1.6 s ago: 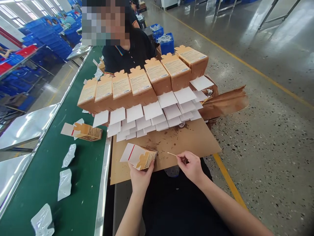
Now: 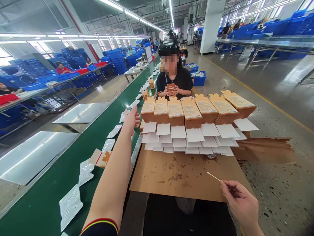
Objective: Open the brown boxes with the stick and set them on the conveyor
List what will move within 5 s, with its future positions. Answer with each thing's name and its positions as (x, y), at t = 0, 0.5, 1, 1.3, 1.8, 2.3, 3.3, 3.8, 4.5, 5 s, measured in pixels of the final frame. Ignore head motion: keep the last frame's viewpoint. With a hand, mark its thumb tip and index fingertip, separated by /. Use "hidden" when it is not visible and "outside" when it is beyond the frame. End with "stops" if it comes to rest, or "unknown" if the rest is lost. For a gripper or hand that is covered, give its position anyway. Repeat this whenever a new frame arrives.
thin wooden stick: (214, 177) (222, 167) (214, 156) (200, 178) (180, 182) (193, 189) (213, 184) (225, 177) (213, 156) (168, 184)
brown box with white flaps: hidden (136, 128) (159, 163) (159, 165) (163, 169) (172, 176) (139, 137) stops
brown box with white flaps: hidden hidden (142, 117) (142, 117) (142, 117) (142, 117) (142, 117) (141, 140) (139, 172) (147, 168)
left hand: (140, 106)/(138, 111) (120, 135)/(121, 125) (156, 171)/(151, 165) (160, 173)/(152, 167) (164, 178)/(151, 168) (169, 183)/(152, 179) (118, 159)/(96, 159) unknown
right hand: (218, 181)/(220, 185) (228, 169)/(227, 176) (215, 157)/(214, 159) (204, 181)/(202, 185) (187, 187)/(185, 195) (199, 193)/(198, 202) (216, 187)/(217, 192) (229, 179)/(228, 186) (215, 157)/(215, 161) (173, 186)/(171, 193)

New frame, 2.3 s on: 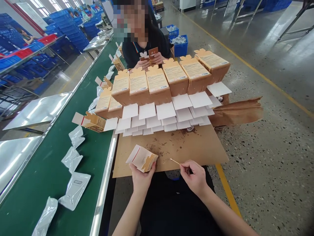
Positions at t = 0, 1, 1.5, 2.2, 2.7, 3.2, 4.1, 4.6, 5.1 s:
thin wooden stick: (176, 162) (192, 154) (202, 145) (194, 128) (153, 163) (166, 156) (172, 157) (182, 148) (201, 132)
brown box with white flaps: (144, 159) (72, 128) stops
brown box with white flaps: (104, 104) (104, 104) (109, 130) (116, 161) (124, 155) (134, 158) (80, 180) (85, 142) (85, 142)
brown box with white flaps: (115, 107) (115, 107) (115, 107) (115, 107) (115, 107) (115, 107) (115, 107) (115, 107) (87, 121)
left hand: (155, 161)/(138, 162) (93, 154)/(67, 159) unknown
right hand: (180, 164)/(181, 171) (194, 156)/(196, 159) (205, 147)/(205, 152) (195, 129)/(195, 133) (157, 163)/(157, 170) (170, 157)/(169, 163) (177, 158)/(178, 164) (186, 150)/(188, 154) (204, 133)/(203, 139)

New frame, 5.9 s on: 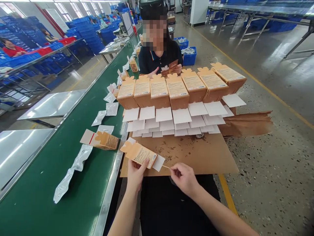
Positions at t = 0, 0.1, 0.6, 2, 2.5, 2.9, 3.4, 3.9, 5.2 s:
thin wooden stick: (167, 167) (164, 168) (181, 162) (192, 158) (203, 160) (205, 140) (203, 142) (168, 166) (182, 159)
brown box with white flaps: (140, 154) (141, 155) (152, 160) (59, 166) stops
brown box with white flaps: hidden hidden hidden (127, 112) (122, 106) (129, 127) (139, 154) (145, 156) (92, 161)
left hand: (147, 158)/(139, 153) (148, 158)/(140, 153) (158, 163)/(142, 160) (116, 131)/(113, 131) (120, 96)/(121, 102) unknown
right hand: (172, 168)/(172, 174) (168, 169)/(168, 175) (185, 163)/(184, 170) (195, 161)/(198, 164) (206, 162)/(208, 167) (208, 141)/(207, 146) (204, 145)/(203, 149) (172, 167)/(171, 173) (185, 162)/(187, 167)

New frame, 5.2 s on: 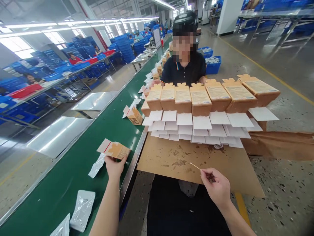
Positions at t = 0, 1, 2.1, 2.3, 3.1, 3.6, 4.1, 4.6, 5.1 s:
thin wooden stick: (196, 167) (225, 151) (181, 166) (188, 169) (200, 167) (210, 165) (207, 168) (177, 171) (179, 166)
brown box with white flaps: (117, 151) hidden (135, 121) stops
brown box with white flaps: (146, 108) hidden (158, 159) (162, 161) (118, 155) (140, 120) stops
brown box with white flaps: hidden hidden hidden (145, 107) (145, 107) (145, 107) (131, 119) (154, 153) (157, 154)
right hand: (199, 170)/(200, 176) (228, 153)/(226, 158) (185, 169)/(184, 176) (192, 171)/(191, 178) (203, 170)/(205, 175) (213, 169)/(215, 174) (212, 172)/(212, 178) (180, 172)/(180, 178) (182, 169)/(183, 175)

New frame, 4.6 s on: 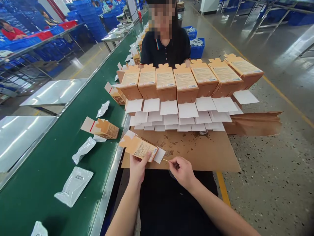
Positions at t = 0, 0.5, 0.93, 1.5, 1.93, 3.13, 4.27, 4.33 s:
thin wooden stick: (166, 161) (167, 156) (184, 160) (183, 162) (195, 156) (198, 157) (173, 156) (176, 157)
brown box with white flaps: (140, 147) (143, 148) (151, 153) (153, 150) (90, 161) hidden (113, 142) (113, 142)
brown box with white flaps: hidden hidden (122, 97) (122, 97) (122, 97) (82, 142) (150, 154) hidden
left hand: (150, 151)/(141, 144) (154, 152)/(141, 146) (160, 157)/(145, 154) (162, 154)/(147, 150) (112, 156)/(86, 163) (106, 142)/(98, 127) (157, 155)/(147, 149) unknown
right hand: (169, 161)/(169, 167) (171, 158)/(171, 164) (188, 161)/(189, 170) (188, 164)/(189, 173) (198, 158)/(200, 164) (201, 158)/(201, 167) (176, 160)/(178, 167) (180, 160)/(181, 167)

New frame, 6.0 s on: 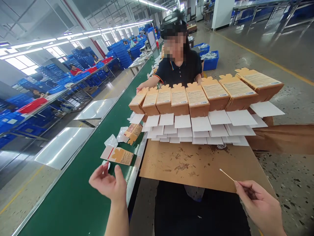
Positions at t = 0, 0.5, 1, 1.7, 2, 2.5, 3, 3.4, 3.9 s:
thin wooden stick: (227, 176) (231, 175) (224, 148) (186, 174) (183, 174) (196, 180) (197, 181) (199, 175) (209, 172)
brown box with white flaps: (138, 102) (140, 101) (124, 146) (156, 159) (158, 160) (164, 167) (117, 160) (119, 155) (119, 155)
left hand: (120, 165)/(102, 169) (139, 99)/(135, 102) (133, 153)/(127, 140) (164, 163)/(156, 157) (166, 166)/(155, 158) (174, 172)/(161, 164) (132, 159)/(118, 160) (127, 162)/(108, 166) (144, 105)/(140, 108)
right hand: (231, 180)/(234, 188) (236, 180)/(236, 188) (227, 152)/(227, 155) (193, 179)/(193, 186) (187, 179)/(187, 187) (200, 183)/(204, 196) (200, 184)/(203, 194) (203, 179)/(207, 189) (213, 177)/(215, 185)

